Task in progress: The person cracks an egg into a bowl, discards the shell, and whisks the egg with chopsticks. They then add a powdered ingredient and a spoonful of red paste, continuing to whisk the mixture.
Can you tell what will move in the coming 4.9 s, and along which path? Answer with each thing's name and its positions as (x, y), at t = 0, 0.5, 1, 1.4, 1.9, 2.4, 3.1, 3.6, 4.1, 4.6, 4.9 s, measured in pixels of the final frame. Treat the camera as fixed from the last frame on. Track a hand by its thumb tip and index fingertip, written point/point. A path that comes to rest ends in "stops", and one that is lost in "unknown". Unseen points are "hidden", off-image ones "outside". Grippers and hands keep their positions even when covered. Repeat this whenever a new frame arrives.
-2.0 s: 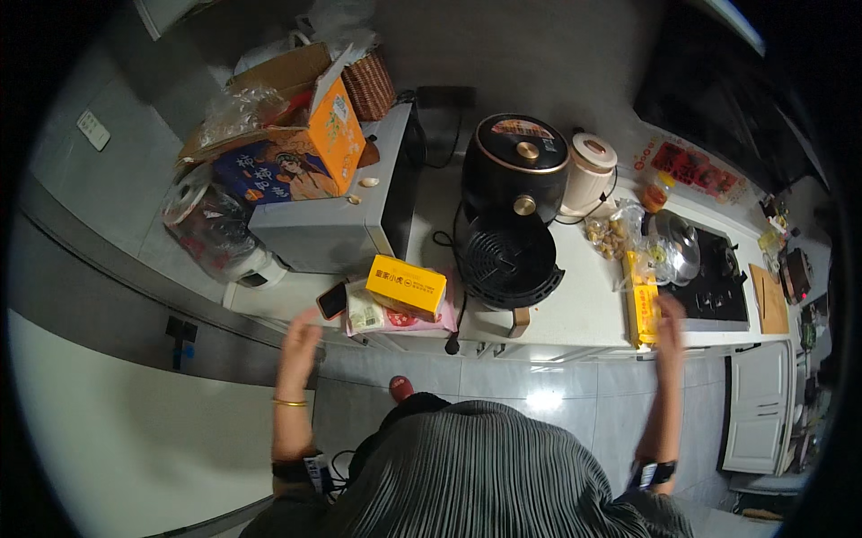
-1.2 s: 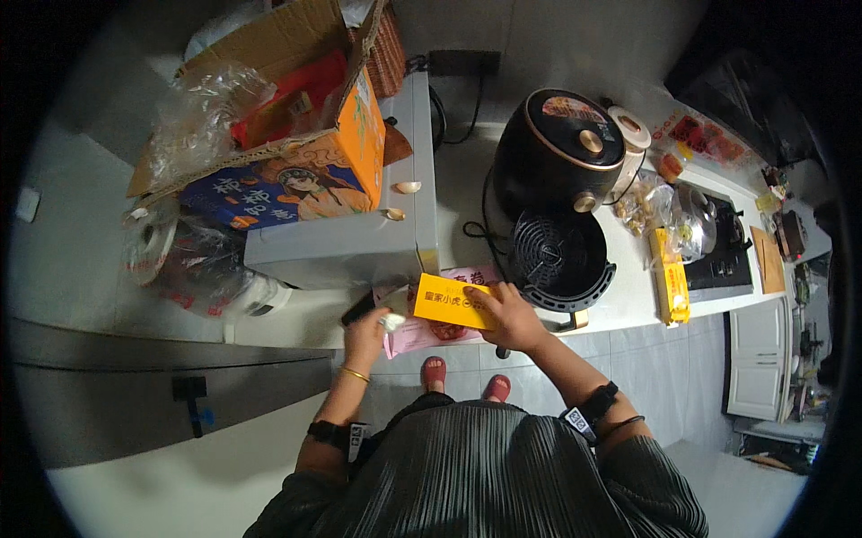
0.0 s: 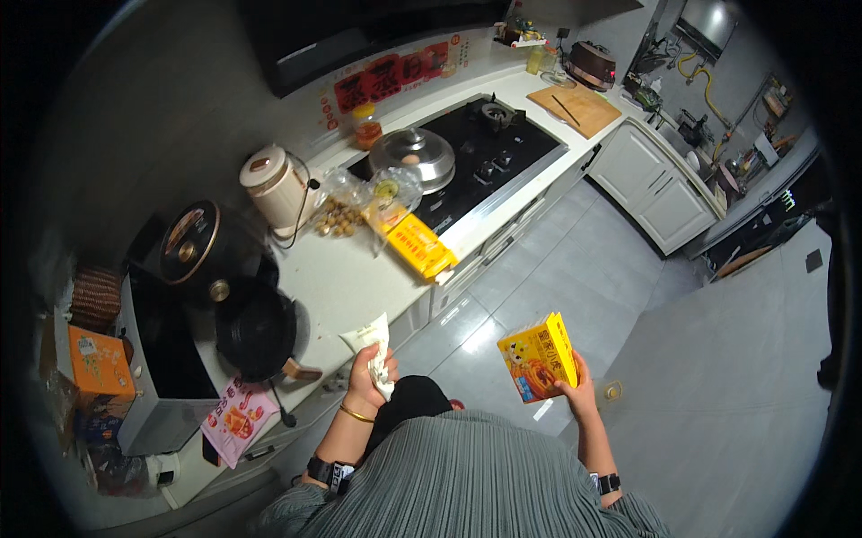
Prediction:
yellow food box: (539, 358) (561, 258) (584, 159) (550, 107) stops
small white powder packet: (373, 352) (431, 254) (463, 228) (504, 219) (576, 164) (579, 113) stops
white dish drawer with wire rack: (496, 254) hidden hidden hidden hidden hidden (527, 234) (562, 231) stops
small white bowl: hidden hidden hidden hidden hidden hidden hidden (546, 211) (548, 228) (569, 218) (589, 184)
left hand: (374, 347)/(380, 350) (435, 248)/(434, 242) (463, 231)/(450, 226) (490, 216)/(483, 222) (567, 169)/(560, 173) (495, 248)/(496, 250) (509, 263)/(513, 262) (546, 276)/(549, 282) (532, 354)/(531, 354) (502, 319)/(501, 319) (497, 291)/(494, 291)
right hand: (555, 383)/(573, 352) (577, 274)/(587, 254) (594, 167)/(606, 158) (560, 123)/(559, 109) (580, 157)/(572, 153) (591, 126)/(590, 126) (591, 192)/(592, 197) (558, 219)/(549, 216) (557, 235)/(553, 237) (581, 215)/(570, 215) (602, 178)/(591, 178)

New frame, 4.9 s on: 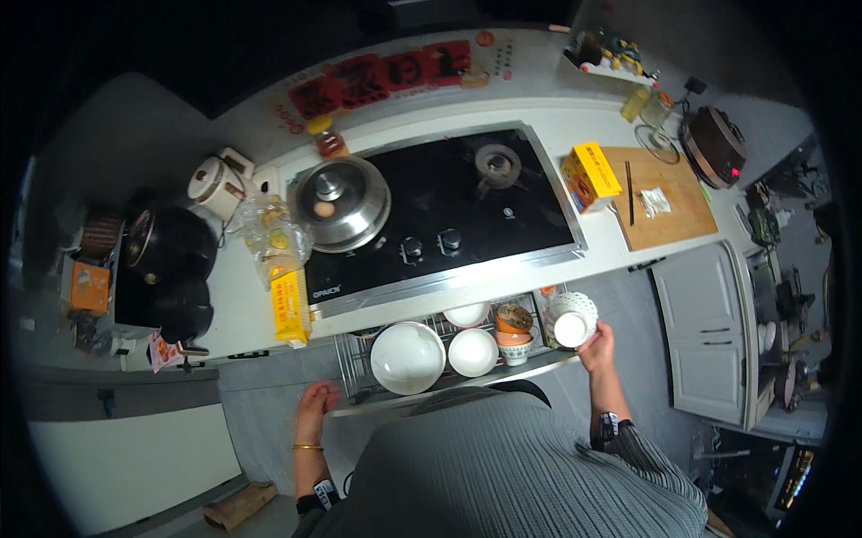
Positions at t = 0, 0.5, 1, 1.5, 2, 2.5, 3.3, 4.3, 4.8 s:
yellow food box: (590, 178) (590, 178) (590, 178) (590, 178) (573, 175) (584, 172) (593, 163) stops
small white bowl: (571, 319) (546, 229) (533, 222) stops
left hand: (322, 388)/(329, 384) (349, 340)/(355, 335) (359, 294)/(362, 286) (411, 228)/(415, 222) (512, 231)/(514, 220) (580, 212)/(572, 190) (465, 217)/(457, 210) (512, 197)/(511, 189) (362, 214)/(330, 205)
right hand: (598, 321)/(585, 311) (545, 258)/(540, 249) (539, 256)/(530, 246) (606, 204)/(627, 188) (592, 200)/(596, 171) (603, 184)/(606, 164) (647, 192)/(649, 174) (662, 207)/(667, 211) (665, 185)/(665, 177)

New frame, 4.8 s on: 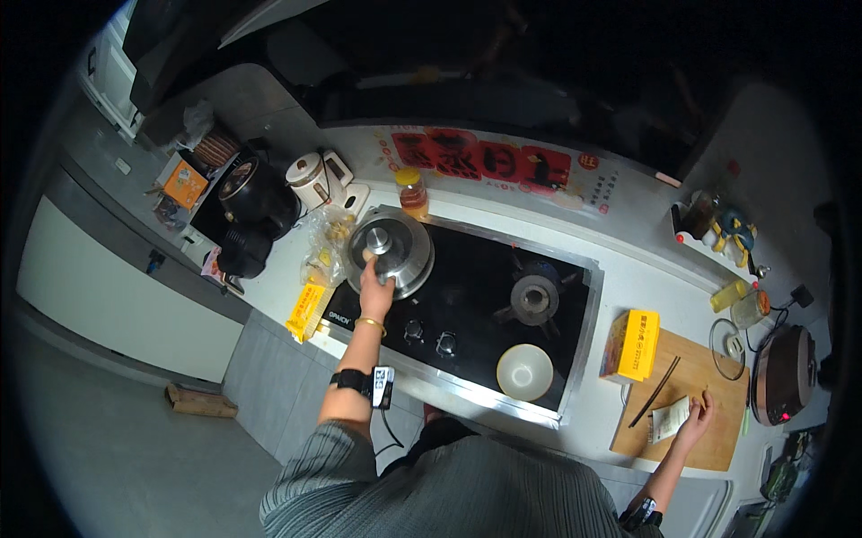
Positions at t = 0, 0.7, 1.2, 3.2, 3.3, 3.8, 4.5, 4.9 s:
domed steel pot lid: (389, 252) (377, 247) (363, 245) (387, 254) stops
brown egg: (369, 254) (434, 275) hidden (555, 382) (557, 381) (554, 381) (536, 365) (530, 369)
left hand: (393, 278)/(372, 256) (352, 241)/(347, 222) (334, 244)/(330, 228) (500, 371)/(507, 349) (500, 371)/(508, 349) (500, 372)/(511, 350) (518, 376)/(535, 355) (521, 378)/(529, 359)
right hand: (697, 403)/(704, 394) (412, 291)/(409, 279) (368, 264)/(375, 253) (555, 390)/(561, 371) (556, 389)/(563, 370) (552, 389)/(558, 370) (533, 372)/(542, 360) (528, 379)/(537, 364)

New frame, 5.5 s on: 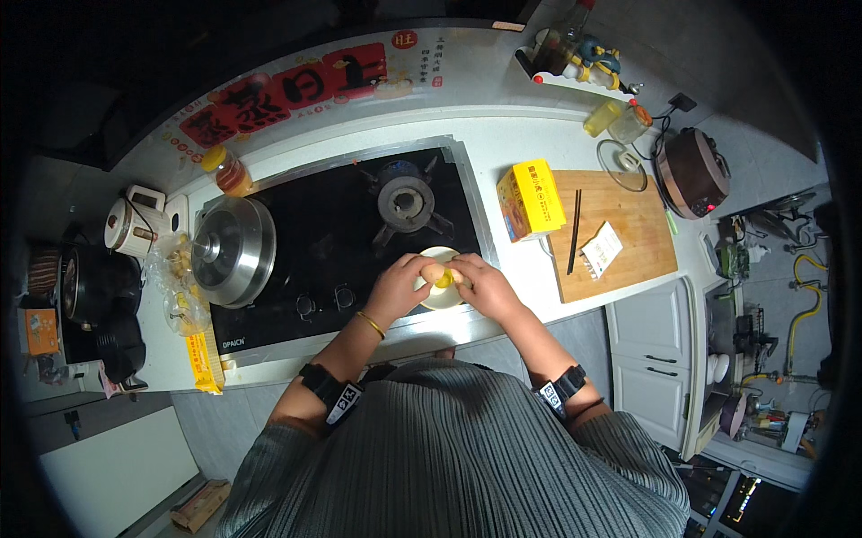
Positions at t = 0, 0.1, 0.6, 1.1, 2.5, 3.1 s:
brown egg: (438, 273) (437, 272) (458, 260) (469, 260) (490, 255) (684, 364)
left hand: (429, 284)/(433, 263) (427, 283)/(432, 262) (429, 275)/(447, 263) (437, 284)/(459, 269) (388, 257)/(390, 251) (396, 287)/(407, 284)
right hand: (459, 284)/(449, 263) (462, 284)/(452, 263) (486, 282)/(470, 265) unknown

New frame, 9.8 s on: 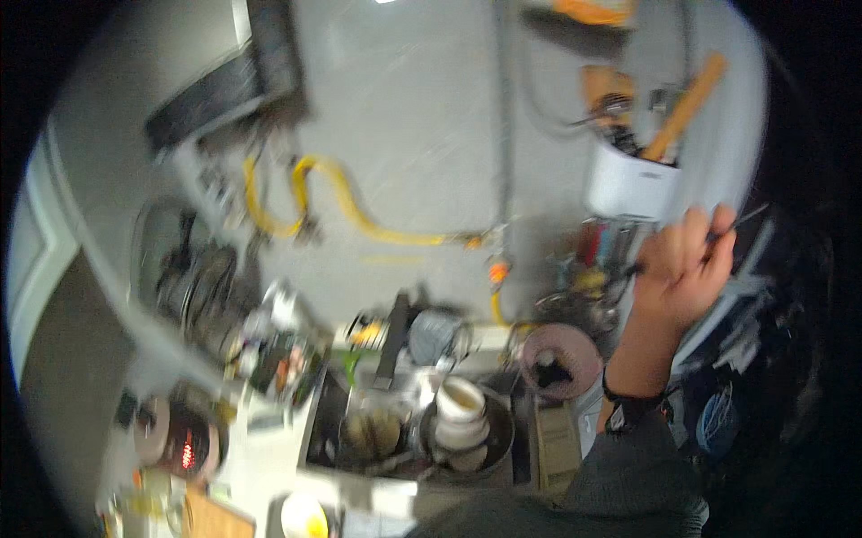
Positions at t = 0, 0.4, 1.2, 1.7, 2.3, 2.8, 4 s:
pair of black chopsticks: (700, 243) (352, 511) outside outside outside hidden hidden
right hand: (713, 230)/(706, 230) (345, 518)/(343, 524) outside outside outside unknown

